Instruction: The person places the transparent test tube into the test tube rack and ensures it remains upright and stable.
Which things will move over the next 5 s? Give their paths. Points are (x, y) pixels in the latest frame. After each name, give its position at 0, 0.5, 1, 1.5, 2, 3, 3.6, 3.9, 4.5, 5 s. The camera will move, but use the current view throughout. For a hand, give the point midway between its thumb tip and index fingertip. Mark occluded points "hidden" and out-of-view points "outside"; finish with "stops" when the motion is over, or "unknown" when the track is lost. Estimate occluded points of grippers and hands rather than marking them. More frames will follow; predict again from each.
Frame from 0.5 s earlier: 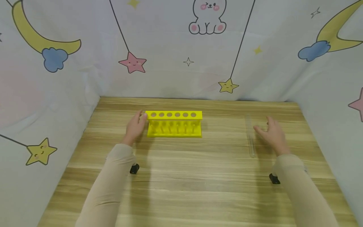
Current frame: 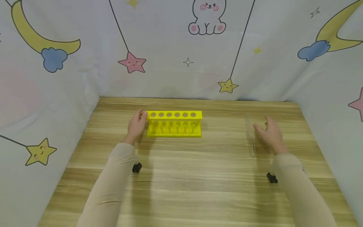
right hand: (256, 120) (252, 119) (250, 119) (251, 119) (250, 119) (247, 122) (245, 124) (244, 126) stops

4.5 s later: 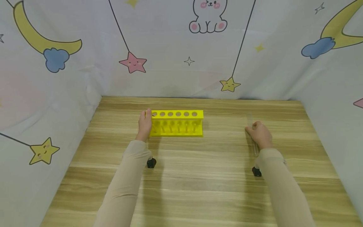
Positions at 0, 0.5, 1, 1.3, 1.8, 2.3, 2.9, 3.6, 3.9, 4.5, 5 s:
transparent test tube: (252, 134) (253, 134) (254, 134) (254, 134) (256, 133) (258, 131) (260, 127) (262, 125) (263, 124) (263, 121) (263, 120)
right hand: (245, 126) (246, 126) (246, 126) (246, 126) (249, 125) (251, 122) (253, 118) (256, 116) (256, 115) (257, 113) (258, 111)

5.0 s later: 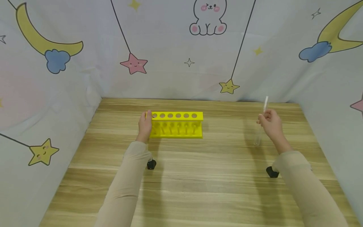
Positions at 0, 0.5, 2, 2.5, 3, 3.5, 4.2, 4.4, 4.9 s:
transparent test tube: (262, 121) (262, 120) (262, 116) (260, 115) (259, 114) (255, 112) (247, 110) (244, 109) (241, 106)
right hand: (256, 113) (256, 112) (256, 112) (254, 110) (252, 110) (248, 109) (239, 109) (238, 108) (235, 105)

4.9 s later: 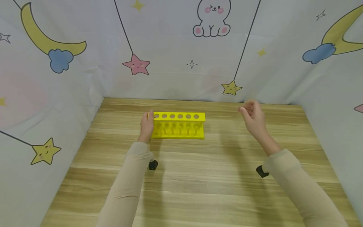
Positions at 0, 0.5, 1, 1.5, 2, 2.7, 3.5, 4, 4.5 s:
transparent test tube: (243, 108) (239, 106) (235, 104) (231, 102) (227, 99) (218, 97) (210, 96) (206, 96) (202, 96)
right hand: (238, 106) (235, 105) (229, 102) (226, 101) (221, 98) (212, 96) (204, 94) (199, 94) (197, 94)

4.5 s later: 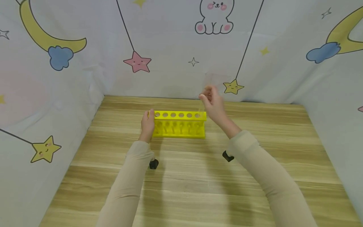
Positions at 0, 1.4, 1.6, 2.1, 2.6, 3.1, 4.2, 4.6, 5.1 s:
transparent test tube: (204, 95) (200, 97) (200, 98) (199, 100) (199, 102) (199, 104) (198, 107) stops
right hand: (199, 93) (195, 95) (195, 96) (193, 99) (193, 101) (193, 102) (193, 105) stops

